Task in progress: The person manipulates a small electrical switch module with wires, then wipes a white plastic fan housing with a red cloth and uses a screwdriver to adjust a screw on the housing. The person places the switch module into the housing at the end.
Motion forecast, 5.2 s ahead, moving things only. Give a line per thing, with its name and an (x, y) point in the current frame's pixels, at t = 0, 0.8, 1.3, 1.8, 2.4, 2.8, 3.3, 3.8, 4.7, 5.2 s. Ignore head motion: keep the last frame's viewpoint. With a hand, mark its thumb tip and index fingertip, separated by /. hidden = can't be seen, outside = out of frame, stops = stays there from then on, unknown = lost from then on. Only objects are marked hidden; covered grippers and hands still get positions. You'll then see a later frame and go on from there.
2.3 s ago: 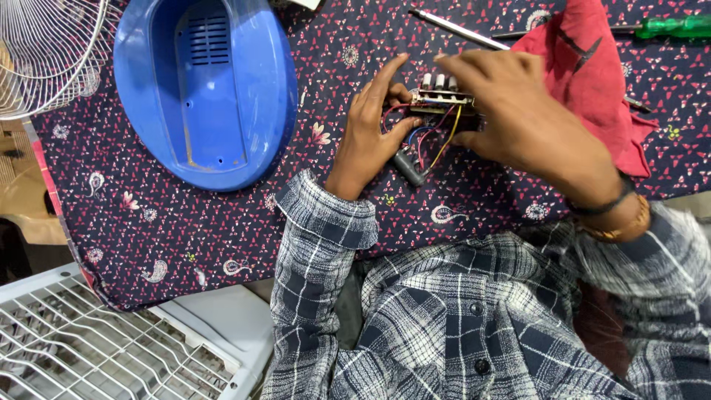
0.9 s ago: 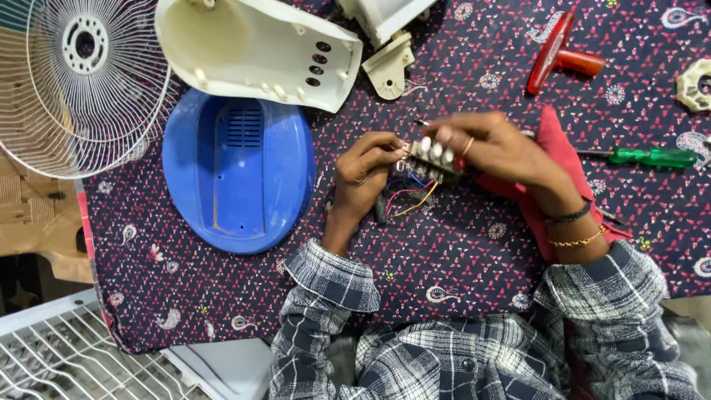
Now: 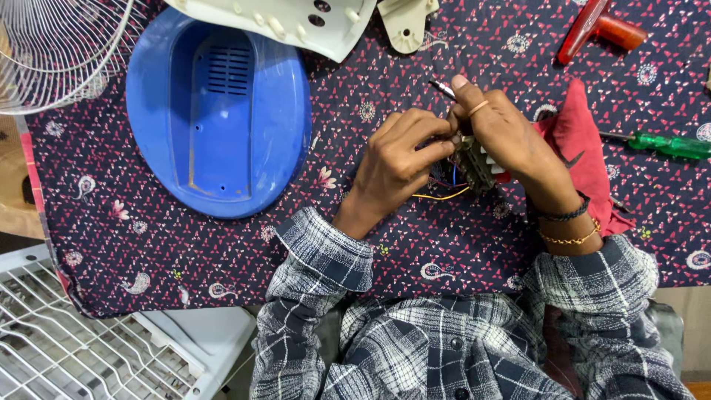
push-button switch module with wires: (478, 164) (475, 171) (472, 175) (469, 174) (471, 175) (469, 175) (471, 172) (474, 173) (473, 176) (472, 178)
left hand: (432, 155)/(450, 144) (442, 161)/(454, 143) (446, 155)/(457, 145) (439, 164)/(454, 137) (440, 168)/(459, 137) (450, 178)/(455, 139) (457, 177)/(454, 139) (468, 186)/(455, 142) (464, 192)/(462, 149) (464, 194)/(461, 147)
right hand: (461, 77)/(467, 136) (484, 74)/(460, 154) (486, 76)/(465, 147) (480, 77)/(476, 142) (478, 78)/(472, 144) (473, 80)/(467, 145) (469, 78)/(471, 144) (461, 84)/(468, 143) (464, 80)/(476, 123) (462, 86)/(471, 120)

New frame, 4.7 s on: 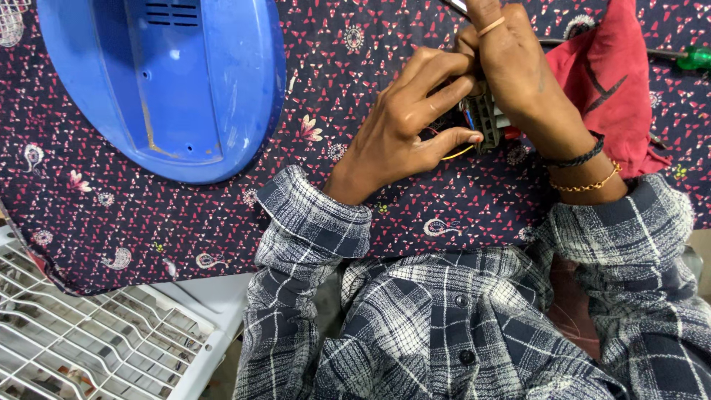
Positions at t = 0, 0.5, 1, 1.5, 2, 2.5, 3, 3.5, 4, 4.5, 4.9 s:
push-button switch module with wires: (487, 120) (485, 124) (488, 124) (489, 122) (485, 121) (476, 94) (460, 40) (451, 34) (448, 47) (447, 35) (453, 26)
left hand: (475, 141)/(474, 85) (475, 143)/(472, 83) (477, 143)/(473, 83) (477, 142)/(475, 77) (476, 141)/(473, 79) (446, 103)/(446, 85) (402, 65)/(401, 46) (399, 63)/(394, 45) (406, 69)/(391, 32) (394, 60)/(388, 31) (410, 63)/(389, 20)
right hand: outside/(490, 49) outside/(484, 46) (471, 0)/(486, 53) (476, 9)/(489, 51) (476, 18)/(489, 59) outside/(463, 45) (508, 32)/(492, 0) (490, 63)/(487, 12) (495, 59)/(480, 39) (493, 58)/(471, 29) (495, 49)/(467, 26)

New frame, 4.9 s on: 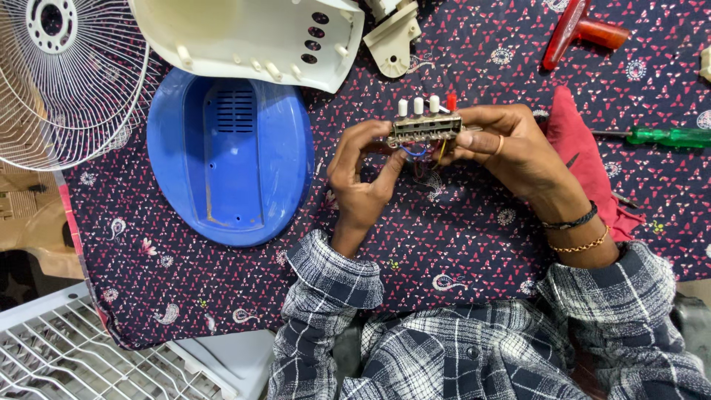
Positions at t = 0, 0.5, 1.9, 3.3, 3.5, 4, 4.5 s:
push-button switch module with wires: (427, 127) (455, 106) (443, 151) (443, 151) (443, 151) (534, 29) outside
red cloth: (580, 156) (580, 156) (573, 154) (432, 241) (437, 177) (521, 97) (688, 63)
white plastic fan housing: (249, 36) (249, 36) (230, 4) (244, 35) (192, 86) (275, 223) (413, 167)
left hand: (403, 149)/(385, 123) (429, 178)/(431, 147) outside (135, 85)/(12, 37) (93, 148)/outside (158, 228)/(106, 192) (346, 148)/(319, 110)
right hand: (465, 138)/(444, 122) (487, 119)/(479, 86) (530, 213)/(580, 168) (386, 235)/(388, 227) (363, 193)/(359, 146) (541, 58)/(557, 34) outside

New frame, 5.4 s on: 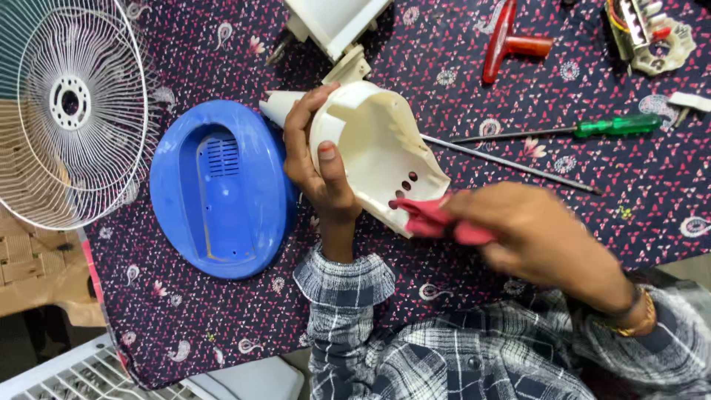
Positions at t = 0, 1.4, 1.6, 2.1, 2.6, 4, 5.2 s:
red cloth: (442, 220) (460, 208) (477, 201) (462, 199) (355, 183) (494, 157) (429, 170)
white plastic fan housing: (372, 153) (372, 158) (374, 158) (368, 156) (368, 150) (362, 151) (337, 166)
left hand: (327, 142)/(323, 98) (322, 162)/(318, 111) (334, 162)/(328, 112) (334, 157)/(329, 107) (304, 168)/(317, 118) (307, 160)/(315, 118) (281, 181)/(303, 149)
right hand: (486, 241)/(451, 204) (450, 270)/(450, 227) (481, 221)/(480, 198) (449, 221)/(445, 193) (354, 225)/(354, 175) (537, 168)/(534, 137) (404, 227)/(405, 206)

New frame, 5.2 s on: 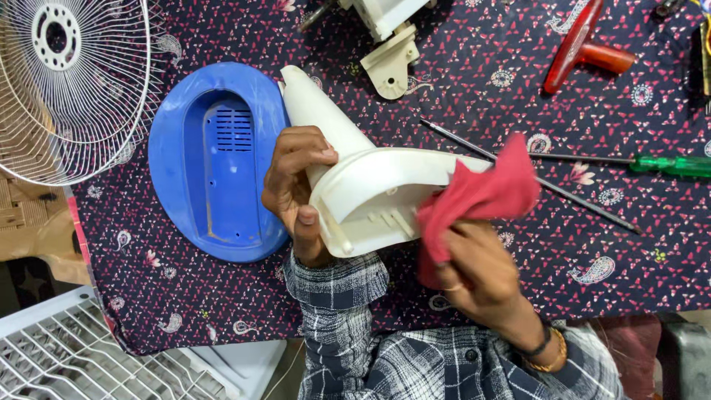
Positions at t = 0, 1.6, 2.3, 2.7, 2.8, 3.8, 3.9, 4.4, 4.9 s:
red cloth: (480, 200) (702, 198) (503, 195) (518, 197) (515, 196) (582, 253) (582, 253) (659, 231) (512, 188)
white plastic fan housing: (375, 189) (411, 159) (407, 161) (402, 167) (404, 151) (412, 158) (414, 160) (399, 161) (396, 158)
left hand: (310, 207)/(334, 156) (412, 187)/(365, 96) (406, 185)/(361, 95) (400, 197)/(359, 97) (395, 197)/(357, 98) (393, 203)/(412, 132) (406, 212)/(418, 143) (392, 224)/(394, 153) (394, 226)/(394, 151)
right hand: (433, 252)/(439, 228) (637, 242)/(657, 218) (533, 235)/(529, 214) (466, 254)/(452, 211) (472, 262)/(453, 223) (642, 247)/(671, 229) (615, 233)/(657, 207) (575, 233)/(606, 202) (426, 236)/(412, 216)

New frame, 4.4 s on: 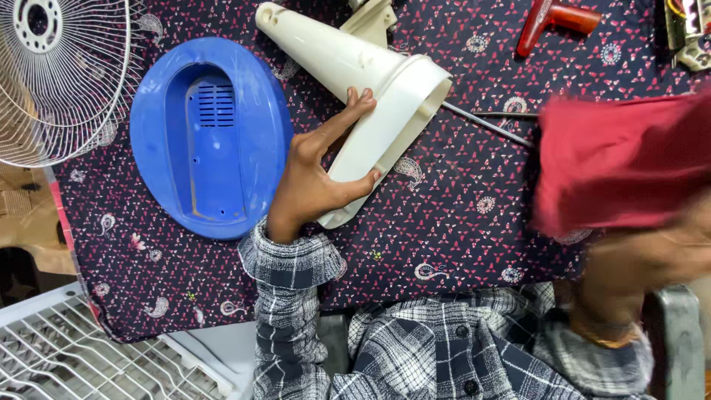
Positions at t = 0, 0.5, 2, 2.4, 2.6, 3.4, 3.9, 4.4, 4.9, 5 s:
red cloth: (622, 164) (488, 138) (483, 150) (484, 153) (487, 147) (466, 162) (445, 189) (437, 204) (435, 193) (437, 193)
white plastic fan housing: (378, 109) (375, 106) (385, 110) (388, 114) (387, 116) (391, 113) (389, 116) stops
right hand: (546, 173)/(574, 143) (409, 191)/(395, 171) (395, 191)/(380, 166) (407, 193)/(395, 165) (436, 156)/(435, 141) (458, 184)/(452, 157) (387, 247)/(360, 209) (377, 258)/(353, 216) (416, 201)/(407, 184) (404, 202)/(399, 184)

